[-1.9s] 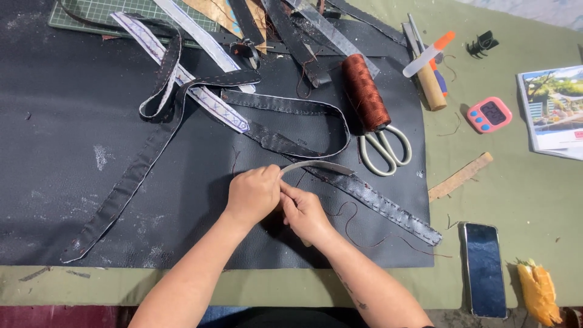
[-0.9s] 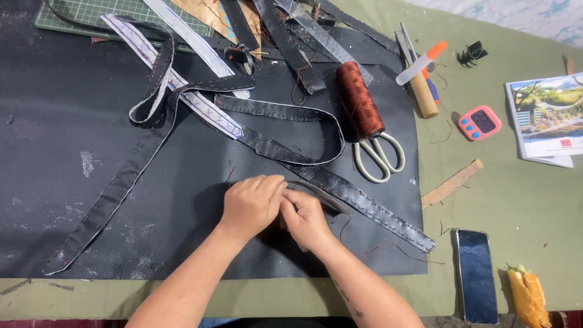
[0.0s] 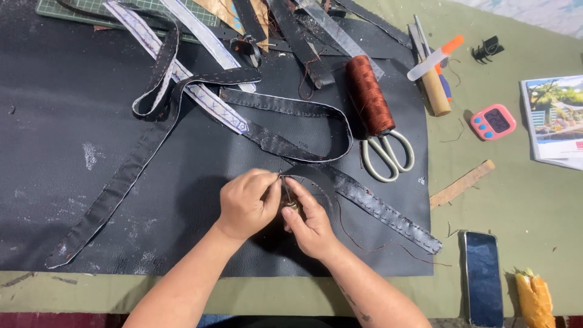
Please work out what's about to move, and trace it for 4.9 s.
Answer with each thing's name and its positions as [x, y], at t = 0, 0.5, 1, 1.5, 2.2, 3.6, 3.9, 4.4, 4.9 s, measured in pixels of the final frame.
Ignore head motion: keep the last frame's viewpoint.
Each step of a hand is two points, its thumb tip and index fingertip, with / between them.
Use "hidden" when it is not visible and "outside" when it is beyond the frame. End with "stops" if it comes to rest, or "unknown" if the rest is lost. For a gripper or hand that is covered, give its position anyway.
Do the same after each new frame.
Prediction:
short black leather strip with grey underside: [286, 174] [292, 171] [294, 174] [289, 176] [299, 158] [284, 173] [290, 167] [283, 177] [284, 171]
wooden-handled awl: [293, 207] [295, 207] [297, 210] [303, 207] [310, 195] [298, 205] [301, 204] [296, 207] [292, 209]
long loose brown thread: [343, 223] [343, 223] [343, 223] hidden hidden [276, 166] [286, 174] [280, 179] [274, 179]
left hand: [276, 176]/[278, 180] [282, 180]/[284, 178] [283, 186]/[284, 178] [280, 173]/[292, 187] [256, 156]/[251, 149] [267, 163]/[267, 157] [277, 178]/[280, 175] [277, 172]/[283, 174] [267, 166]/[271, 170]
right hand: [288, 208]/[286, 181] [291, 211]/[291, 181] [297, 214]/[295, 184] [303, 212]/[296, 180] [306, 197]/[300, 171] [291, 206]/[281, 184] [295, 199]/[286, 178] [293, 205]/[279, 192] [288, 208]/[276, 190]

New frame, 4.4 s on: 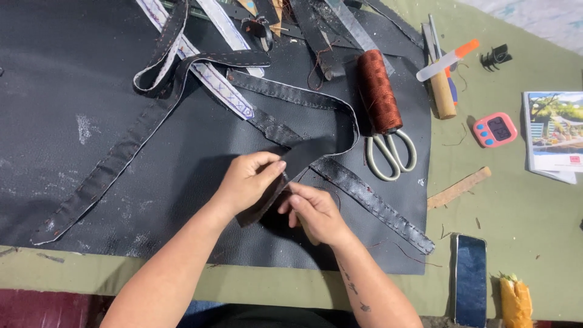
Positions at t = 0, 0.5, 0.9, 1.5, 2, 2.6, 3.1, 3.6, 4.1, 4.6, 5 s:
short black leather strip with grey underside: [287, 169] [289, 163] [285, 172] [296, 160] [299, 158] [301, 189] [303, 191] [306, 212] [304, 222] [303, 204] [299, 183]
wooden-handled awl: [298, 200] [293, 202] [293, 204] [303, 198] [296, 198] [296, 209] [300, 215] [301, 234] [301, 228] [302, 221] [300, 212]
long loose brown thread: [283, 171] [277, 171] [279, 173] [298, 166] [339, 204] [340, 205] [330, 183] [323, 191] [320, 191] [320, 192] [327, 184]
left hand: [282, 164]/[287, 166] [272, 157]/[276, 161] [276, 162]/[280, 163] [291, 184]/[292, 170] [282, 171]/[286, 162] [286, 185]/[289, 182] [284, 186]/[290, 183] [290, 218]/[297, 207] [292, 219]/[301, 214] [287, 191]/[297, 195] [285, 175]/[293, 183]
right hand: [295, 198]/[281, 184] [289, 200]/[278, 182] [290, 201]/[277, 185] [300, 186]/[290, 174] [290, 192]/[283, 176] [291, 208]/[286, 188] [294, 218]/[292, 195] [296, 244]/[301, 218] [295, 237]/[298, 240] [296, 223]/[297, 228] [294, 212]/[285, 183]

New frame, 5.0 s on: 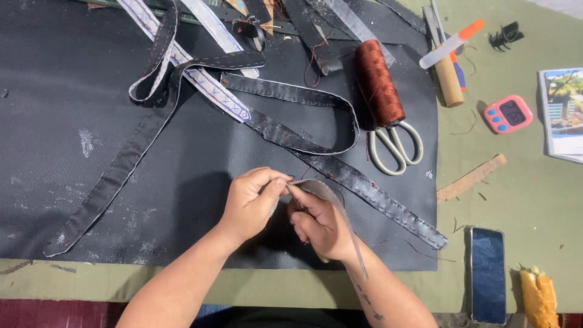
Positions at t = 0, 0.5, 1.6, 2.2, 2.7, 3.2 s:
short black leather strip with grey underside: [297, 183] [287, 169] [295, 163] [302, 175] [301, 172] [273, 146]
wooden-handled awl: [302, 212] [302, 211] [303, 204] [311, 211] [308, 202] hidden
long loose brown thread: [328, 182] [340, 196] [339, 193] [300, 179] [301, 177] [414, 179]
left hand: [282, 176]/[292, 183] [270, 163]/[279, 175] [278, 163]/[283, 168] [286, 174]/[291, 181] [287, 177]/[288, 182] [259, 154]/[261, 159]
right hand: [295, 213]/[284, 184] [291, 214]/[279, 186] [295, 203]/[284, 195] [305, 207]/[295, 198] [307, 187]/[292, 187] [551, 277]/[551, 277]

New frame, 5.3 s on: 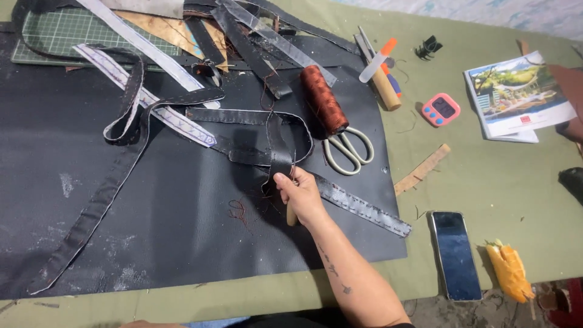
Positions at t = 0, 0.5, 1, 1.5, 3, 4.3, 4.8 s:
short black leather strip with grey underside: [281, 159] [287, 154] [288, 155] [285, 169] [262, 168] [300, 163] [240, 157]
wooden-handled awl: [292, 199] [294, 192] [294, 191] [299, 200] [295, 200] [301, 190] [282, 177]
long loose brown thread: hidden [239, 200] [243, 201] hidden hidden [122, 209] [122, 209]
right hand: [278, 173]/[280, 180] [286, 166]/[293, 182] [287, 161]/[289, 180] [293, 168]/[292, 182] [279, 168]/[281, 153] [301, 162]/[303, 167] [271, 178]/[279, 151]

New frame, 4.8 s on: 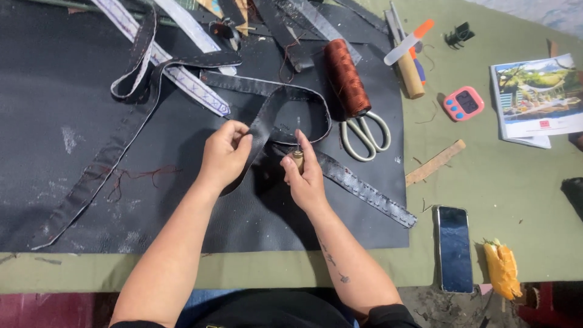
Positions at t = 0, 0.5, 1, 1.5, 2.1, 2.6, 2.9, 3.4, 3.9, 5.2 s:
short black leather strip with grey underside: [257, 135] [260, 143] [260, 145] [259, 144] [258, 145] [258, 144] [257, 146] [257, 145] [257, 150] [254, 153]
wooden-handled awl: [298, 159] [276, 171] [274, 171] [274, 171] [273, 172] [273, 172] [273, 173] [273, 172] [446, 172] [485, 160]
left hand: [250, 138]/[250, 133] [251, 148]/[255, 142] [249, 147]/[256, 139] [246, 147]/[254, 140] [247, 149]/[255, 141] [247, 148]/[253, 139] [247, 148]/[253, 139] [246, 149]/[253, 141] [246, 149]/[252, 143] [245, 151]/[249, 146]
right hand: [287, 160]/[298, 133] [274, 177]/[267, 151] [274, 176]/[266, 155] [273, 177]/[265, 157] [274, 177]/[264, 157] [274, 177]/[265, 157] [274, 177]/[265, 157] [274, 178]/[265, 158] [438, 177]/[442, 165] [486, 161]/[488, 155]

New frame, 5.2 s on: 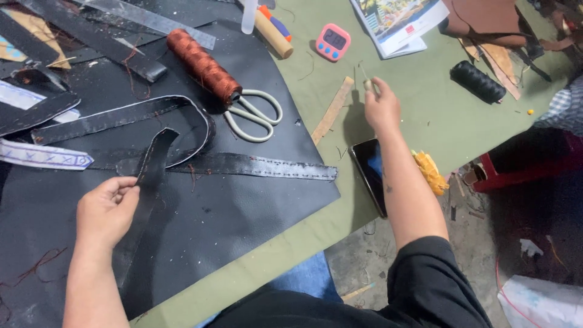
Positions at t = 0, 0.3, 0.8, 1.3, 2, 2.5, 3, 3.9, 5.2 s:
short black leather strip with grey underside: [148, 187] [146, 186] [147, 187] [148, 187] [139, 183] [131, 181] [132, 179] [154, 170] [159, 183]
wooden-handled awl: [369, 87] [421, 93] [409, 91] [425, 82] [170, 194] [165, 196] [164, 196] [171, 191] [185, 190]
left hand: [134, 191]/[138, 182] [133, 191]/[137, 184] [134, 192]/[139, 185] [138, 192]/[142, 187] [123, 190]/[130, 179] [117, 192]/[123, 178] [118, 191]/[123, 178] [147, 179]/[141, 175] [113, 176]/[116, 182]
right hand: [368, 88]/[371, 80] [418, 98]/[426, 89] [408, 92]/[415, 90] [419, 91]/[423, 83] [176, 199]/[159, 185] [171, 199]/[155, 185] [171, 199]/[154, 185] [174, 196]/[159, 181] [180, 194]/[167, 177]

